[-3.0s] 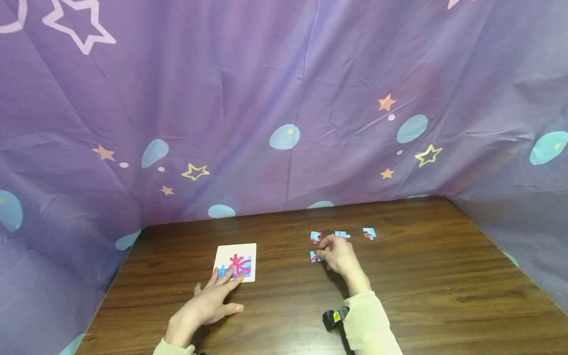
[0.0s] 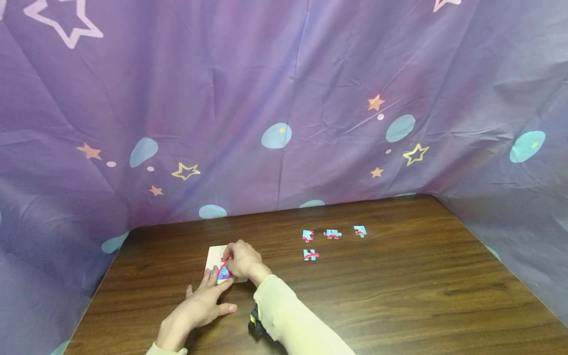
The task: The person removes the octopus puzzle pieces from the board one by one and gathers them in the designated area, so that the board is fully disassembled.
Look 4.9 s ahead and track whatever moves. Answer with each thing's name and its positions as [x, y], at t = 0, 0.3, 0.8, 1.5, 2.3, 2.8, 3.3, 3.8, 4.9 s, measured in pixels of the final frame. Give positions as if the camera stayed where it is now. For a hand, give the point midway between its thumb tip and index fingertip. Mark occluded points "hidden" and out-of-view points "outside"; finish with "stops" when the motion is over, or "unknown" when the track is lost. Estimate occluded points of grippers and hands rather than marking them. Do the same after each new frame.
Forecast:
mostly red puzzle piece: [225, 262] [226, 261] [230, 254] [274, 242] [322, 247] [337, 251] [337, 251] [336, 252] hidden
right hand: [236, 258] [235, 255] [240, 250] [284, 235] [328, 240] [344, 242] [345, 243] [347, 239] [312, 235]

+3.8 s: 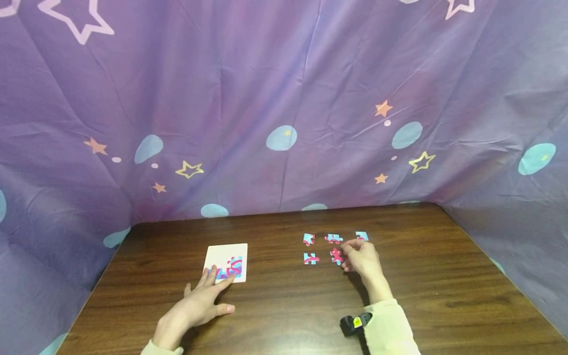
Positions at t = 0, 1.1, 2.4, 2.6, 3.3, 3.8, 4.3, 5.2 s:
blue puzzle piece with red stripes: [237, 261] [237, 261] [237, 261] [235, 263] [236, 259] [234, 258] [244, 247] [311, 240]
right hand: [348, 244] [313, 238] [251, 256] [246, 258] [244, 259] [245, 256] [253, 246] [318, 237]

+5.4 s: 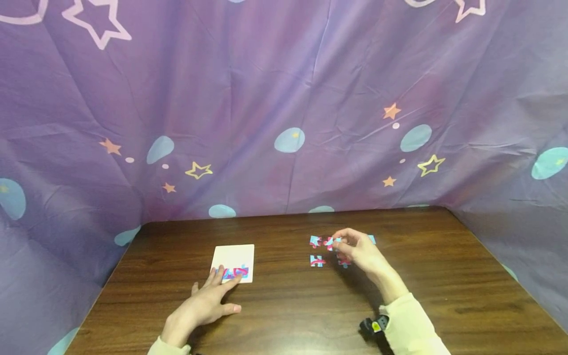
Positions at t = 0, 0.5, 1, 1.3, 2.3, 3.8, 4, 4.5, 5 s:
blue puzzle piece with red stripes: [333, 244] [360, 255] [373, 263] stops
right hand: [339, 241] [365, 250] [378, 255] [383, 254] [378, 244] [244, 259] [235, 262] [231, 268] [233, 268]

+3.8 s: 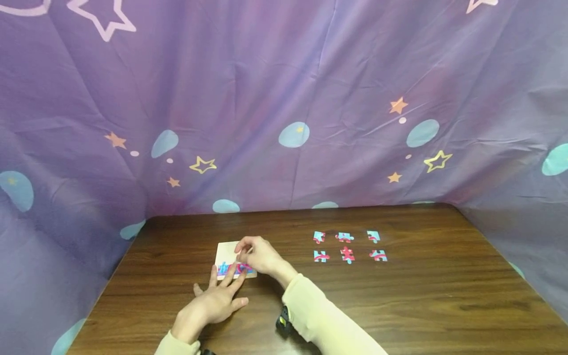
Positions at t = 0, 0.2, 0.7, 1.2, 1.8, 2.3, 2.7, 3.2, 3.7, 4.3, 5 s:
blue and purple corner puzzle piece: [223, 269] [223, 269] [221, 271] [220, 270] [224, 261] [238, 253] [267, 256] [302, 266] [320, 276] stops
right hand: [247, 254] [239, 258] [235, 263] [236, 263] [235, 252] [247, 244] [274, 248] [310, 258] [328, 266] [331, 267] [326, 265]

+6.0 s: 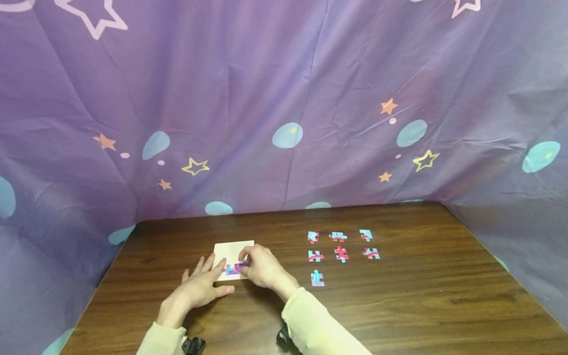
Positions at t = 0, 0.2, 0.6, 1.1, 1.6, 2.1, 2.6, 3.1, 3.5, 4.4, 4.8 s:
pink and blue edge puzzle piece: [232, 269] [230, 270] [231, 268] [229, 269] [230, 270] [230, 274] [262, 265] [305, 255] [336, 257] [346, 276] [346, 278]
right hand: [251, 263] [243, 264] [239, 266] [241, 269] [244, 267] [243, 270] [271, 261] [312, 251] [340, 252] [355, 271] [356, 271]

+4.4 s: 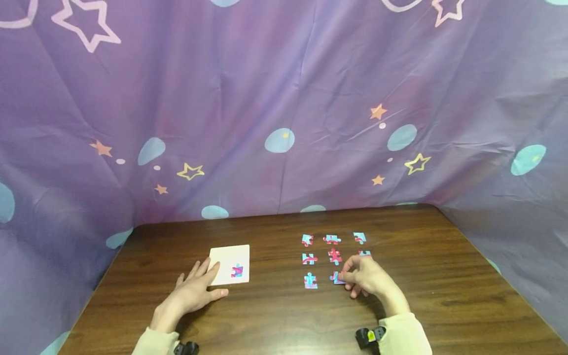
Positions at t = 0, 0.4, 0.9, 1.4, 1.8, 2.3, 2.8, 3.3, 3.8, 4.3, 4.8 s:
right hand: [347, 272] [349, 273] [342, 268] [316, 266] [294, 267] [257, 263] [248, 264] [248, 269] [245, 267] [242, 270] [242, 273]

